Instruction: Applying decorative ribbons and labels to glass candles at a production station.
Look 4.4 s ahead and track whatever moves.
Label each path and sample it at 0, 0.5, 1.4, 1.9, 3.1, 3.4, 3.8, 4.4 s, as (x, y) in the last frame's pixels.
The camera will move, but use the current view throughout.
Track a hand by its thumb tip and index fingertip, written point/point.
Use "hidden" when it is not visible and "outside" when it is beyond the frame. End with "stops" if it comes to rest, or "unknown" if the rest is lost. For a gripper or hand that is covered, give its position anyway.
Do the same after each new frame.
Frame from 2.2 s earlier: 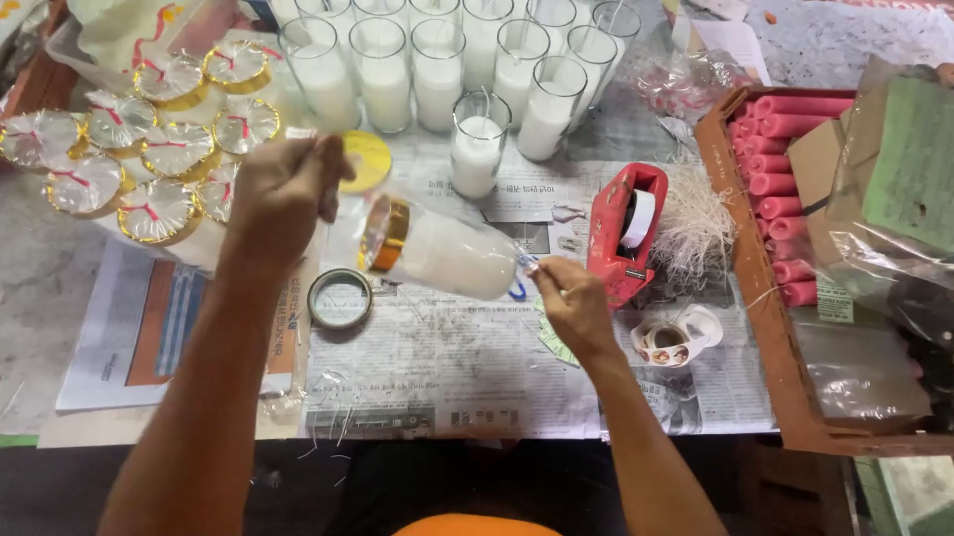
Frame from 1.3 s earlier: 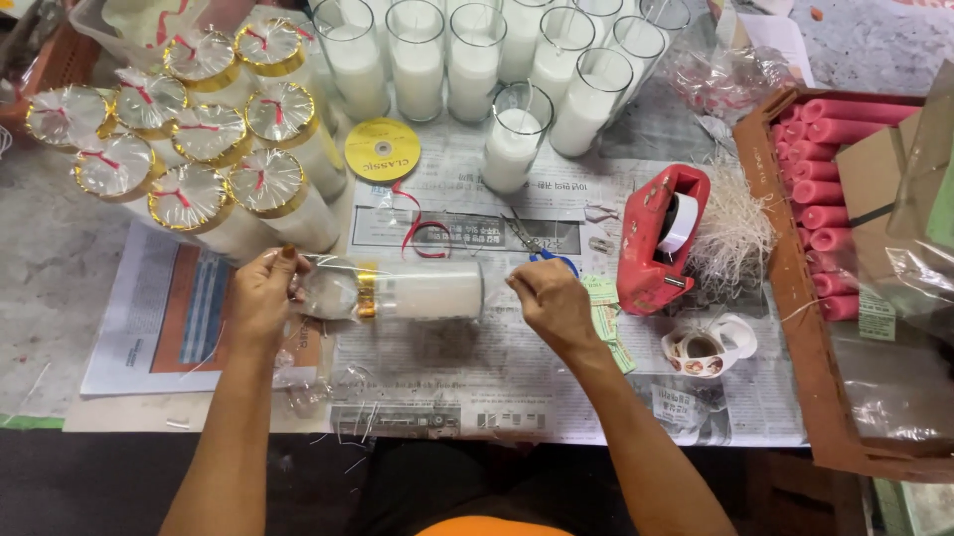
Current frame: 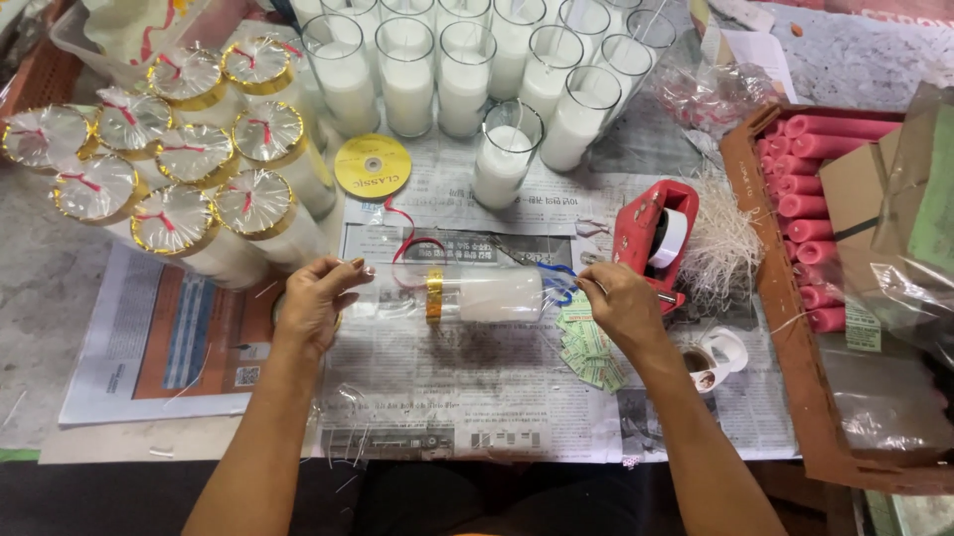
left hand: (364, 264)/(350, 270) (450, 283)/(444, 282) (444, 284)/(438, 291) (435, 296)/(426, 296) (445, 328)/(457, 280) (443, 318)/(452, 270) stops
right hand: (579, 282)/(579, 283) (579, 284)/(577, 284) (536, 291)/(539, 289) (529, 296)/(540, 295) (642, 294)/(634, 290) (673, 297)/(669, 292) (681, 317)/(674, 317) (599, 303)/(600, 296)

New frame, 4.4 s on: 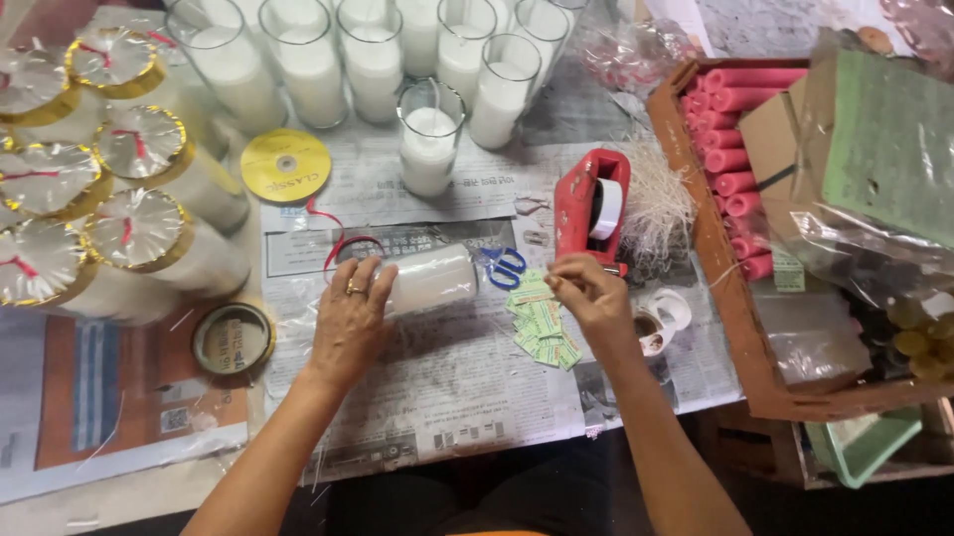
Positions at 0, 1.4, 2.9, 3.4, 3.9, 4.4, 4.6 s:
gold-rimmed glass candle: (422, 280) (423, 278) (418, 282) (416, 285) (436, 288) (406, 273) (396, 283)
clear cellophane wrap: (416, 281) (417, 279) (391, 293) (399, 293) (432, 294) (407, 272) (397, 282)
left hand: (389, 317)/(393, 267) (388, 321)/(393, 264) (383, 327)/(356, 263) (377, 332)/(347, 268) (467, 258)/(430, 263) (370, 274)/(382, 234) (350, 281)/(366, 237)
right hand: (545, 286)/(544, 278) (616, 258)/(614, 259) (375, 288)/(375, 277) (379, 256)/(381, 245) (427, 312)/(424, 320) (397, 315)/(422, 260) (393, 322)/(414, 266)

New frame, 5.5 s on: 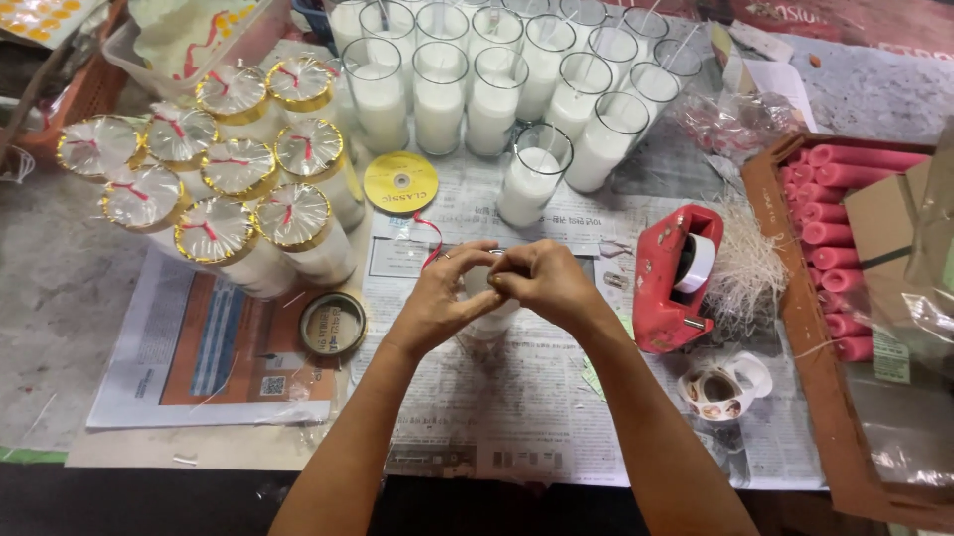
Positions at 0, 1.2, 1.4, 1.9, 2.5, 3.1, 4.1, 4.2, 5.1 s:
clear cellophane wrap: (483, 293) (497, 287) (498, 286) (507, 291) (499, 290) (493, 283) (499, 290) stops
left hand: (502, 296)/(506, 263) (504, 285)/(499, 271) (507, 286)/(502, 272) (508, 286)/(506, 271) (503, 280)/(499, 272) (489, 276)/(491, 275) (494, 279)/(492, 279) stops
right hand: (499, 282)/(490, 280) (624, 227)/(623, 220) (748, 291)/(745, 297) (718, 322)/(715, 323) (653, 348)/(652, 347) (498, 283)/(506, 274) (697, 312)/(693, 315) (694, 311)/(691, 313) (659, 344)/(664, 353)

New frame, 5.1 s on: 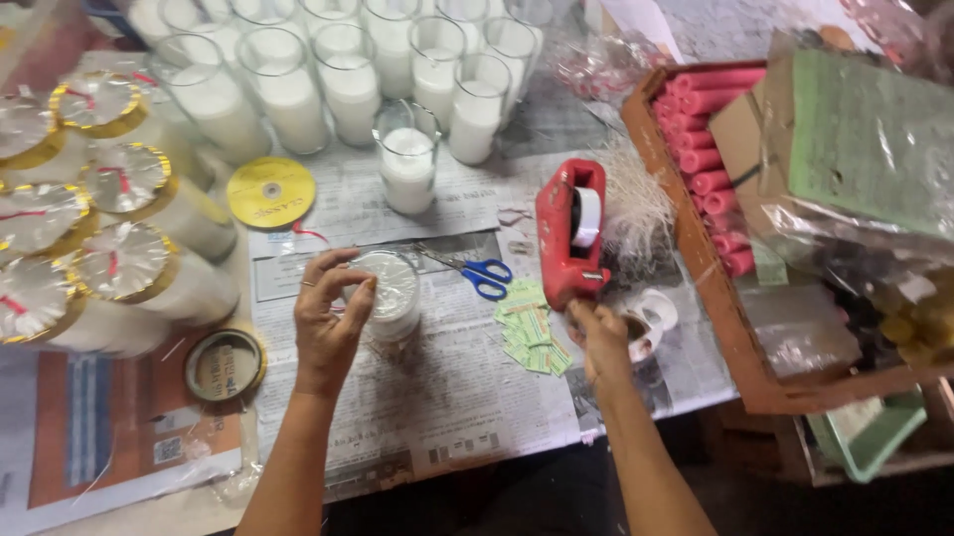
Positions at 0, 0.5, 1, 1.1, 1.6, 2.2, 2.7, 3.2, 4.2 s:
gold-rimmed glass candle: (386, 299) (374, 297) (373, 292) (376, 294) (433, 342) (407, 283) (402, 305) (400, 281) (400, 281)
clear cellophane wrap: (386, 295) (373, 292) (378, 295) (372, 296) (419, 330) (406, 277) (400, 261) stops
left hand: (373, 280)/(370, 279) (306, 294)/(317, 265) (391, 358)/(395, 354) (365, 344)/(420, 342) (402, 332)/(429, 319) (423, 319)/(380, 248) (410, 253)/(405, 254) (341, 313)/(268, 263) (415, 397)/(406, 365)
right hand: (570, 299)/(577, 306) (400, 303)/(400, 290) (368, 296)/(371, 211) (368, 294)/(355, 255) (462, 281)/(448, 288) (537, 180)/(530, 166) (378, 279)/(389, 248) (494, 253)/(514, 205) (731, 255)/(722, 251)

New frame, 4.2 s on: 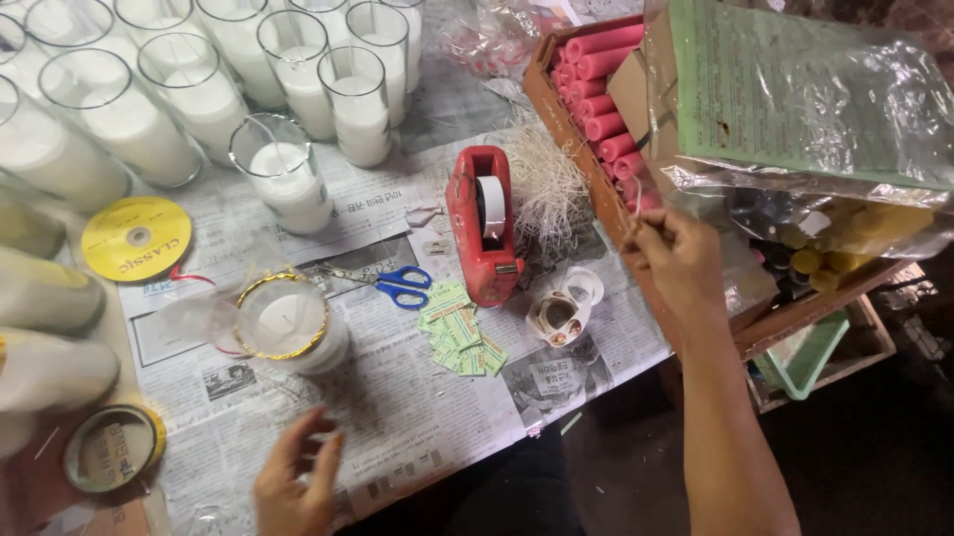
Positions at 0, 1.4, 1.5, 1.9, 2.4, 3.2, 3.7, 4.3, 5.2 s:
gold-rimmed glass candle: (292, 323) (292, 323) (292, 323) (288, 347) (268, 343) (295, 342) (294, 338) (308, 334) (311, 326)
clear cellophane wrap: (271, 319) (271, 319) (271, 319) (265, 314) (242, 329) (282, 329) (280, 324) (306, 314) (307, 305)
short white string: (638, 203) hidden hidden hidden (278, 234) hidden hidden (319, 269) (295, 274)
left hand: (337, 441)/(323, 408) (259, 399)/(197, 361) (288, 371)/(184, 283) (297, 302)/(280, 291) (294, 331)/(209, 235) (296, 308)/(291, 310) (304, 300)/(302, 308) (310, 300)/(306, 312) (303, 293)/(296, 307)
right hand: (636, 231)/(627, 229) (386, 341)/(378, 295) (337, 363)/(333, 268) (277, 334)/(269, 310) (264, 310)/(267, 309) (295, 301)/(289, 302) (274, 287)/(320, 312) (342, 264)/(336, 267) (336, 272)/(302, 272)

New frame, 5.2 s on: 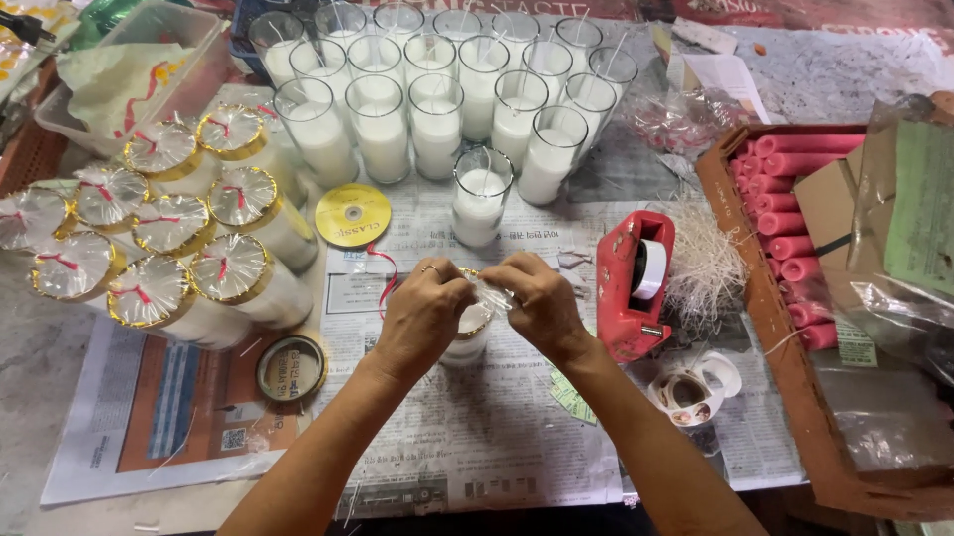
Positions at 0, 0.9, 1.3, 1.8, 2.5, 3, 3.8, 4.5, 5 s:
gold-rimmed glass candle: (468, 325) (475, 322) (547, 339) (490, 365) (472, 326) (474, 320) (662, 464) (486, 312) (473, 330)
clear cellophane wrap: (479, 305) (486, 308) (562, 339) (495, 361) (477, 319) (480, 312) (662, 457) (493, 295) (480, 309)
short white string: (474, 277) hidden hidden (500, 299) hidden hidden (654, 358) (492, 321) (486, 319)
left hand: (474, 294)/(465, 304) (478, 292)/(469, 301) (571, 311)/(565, 321) (509, 328)/(505, 349) (473, 300)/(474, 311) (467, 291)/(478, 296) (649, 465)/(678, 472) (472, 286)/(471, 292) (463, 302)/(465, 307)
right hand: (506, 285)/(481, 277) (505, 349)/(496, 353) (462, 381)/(466, 388) (523, 313)/(507, 298) (516, 273)/(505, 297) (546, 308)/(536, 321) (617, 343)/(593, 343) (503, 320)/(496, 338) (520, 310)/(501, 326)

